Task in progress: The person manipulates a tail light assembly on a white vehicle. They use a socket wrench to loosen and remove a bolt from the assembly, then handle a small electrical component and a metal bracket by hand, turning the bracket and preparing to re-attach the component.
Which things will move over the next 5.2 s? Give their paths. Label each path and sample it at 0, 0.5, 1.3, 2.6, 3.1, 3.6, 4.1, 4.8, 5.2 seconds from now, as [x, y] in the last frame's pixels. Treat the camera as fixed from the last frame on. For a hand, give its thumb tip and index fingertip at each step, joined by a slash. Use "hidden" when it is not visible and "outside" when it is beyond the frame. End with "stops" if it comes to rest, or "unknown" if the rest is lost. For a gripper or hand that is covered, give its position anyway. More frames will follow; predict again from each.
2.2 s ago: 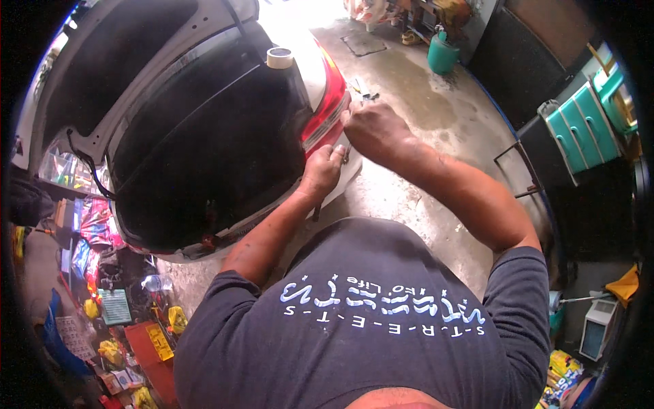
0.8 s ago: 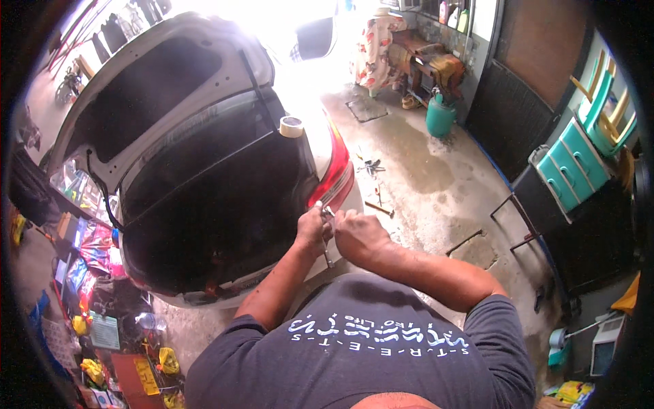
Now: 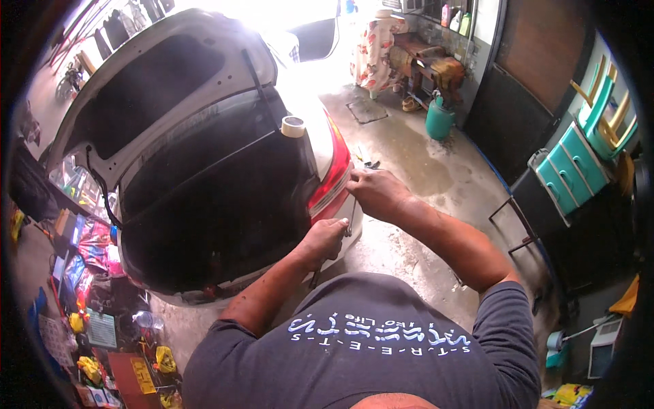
metal socket wrench: [321, 262] [322, 231] [318, 235] [319, 260] [328, 258] [321, 243] [323, 239] stops
open-end spanner: [354, 208] [334, 208] [335, 209] [389, 208] [372, 220] [355, 229] [349, 222] [346, 212] [340, 203]
small metal bolt: hidden [322, 194] [318, 198] [335, 222] [341, 219] [336, 217] hidden hidden [329, 194]
left hand: [346, 216]/[345, 227] [314, 183]/[321, 192] [310, 188]/[316, 198] [330, 211]/[332, 223] [335, 212]/[339, 214] [329, 210]/[331, 214] [334, 204]/[333, 206] [333, 192]/[333, 198] [321, 187]/[330, 193]
right hand: [362, 192]/[359, 188] [351, 227]/[352, 223] [350, 226]/[353, 222] [391, 213]/[378, 212] [380, 233]/[367, 207] [369, 242]/[349, 215] [353, 228]/[343, 209] [351, 216]/[342, 200] [346, 211]/[340, 188]

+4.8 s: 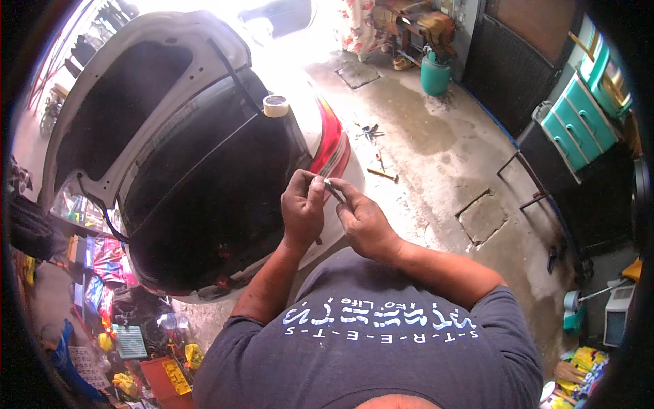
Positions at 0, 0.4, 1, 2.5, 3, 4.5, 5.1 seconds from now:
metal socket wrench: [317, 220] [319, 224] [308, 253] [329, 246] [342, 246] [360, 245] [348, 252]
open-end spanner: [336, 194] [328, 186] [328, 205] [359, 201] [368, 213] [406, 194] [407, 196]
small metal bolt: hidden [316, 177] hidden [347, 209] [359, 215] [380, 204] [389, 199]
left hand: [319, 175]/[321, 181] [306, 170]/[317, 175] [336, 219]/[336, 222] [339, 197]/[344, 202] [348, 194]/[354, 202] [371, 197]/[374, 204] [356, 221]/[358, 219]
right hand: [342, 199]/[331, 182] [335, 194]/[326, 170] [347, 208]/[341, 202] [353, 205]/[356, 208] [369, 209]/[366, 198] [387, 203]/[382, 200] [394, 198]/[388, 193]

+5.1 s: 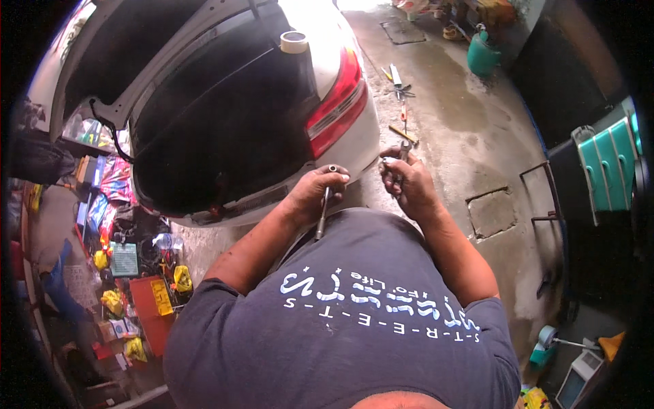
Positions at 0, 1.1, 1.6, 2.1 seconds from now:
metal socket wrench: [325, 204] [272, 166] hidden hidden
open-end spanner: [404, 162] [329, 198] [314, 178] hidden
left hand: [342, 174]/[345, 173] [292, 157]/[293, 154] [299, 157]/[303, 154] [283, 162]/[281, 164]
right hand: [389, 160]/[384, 153] [325, 192]/[320, 196] [309, 170]/[308, 171] [307, 169]/[306, 169]

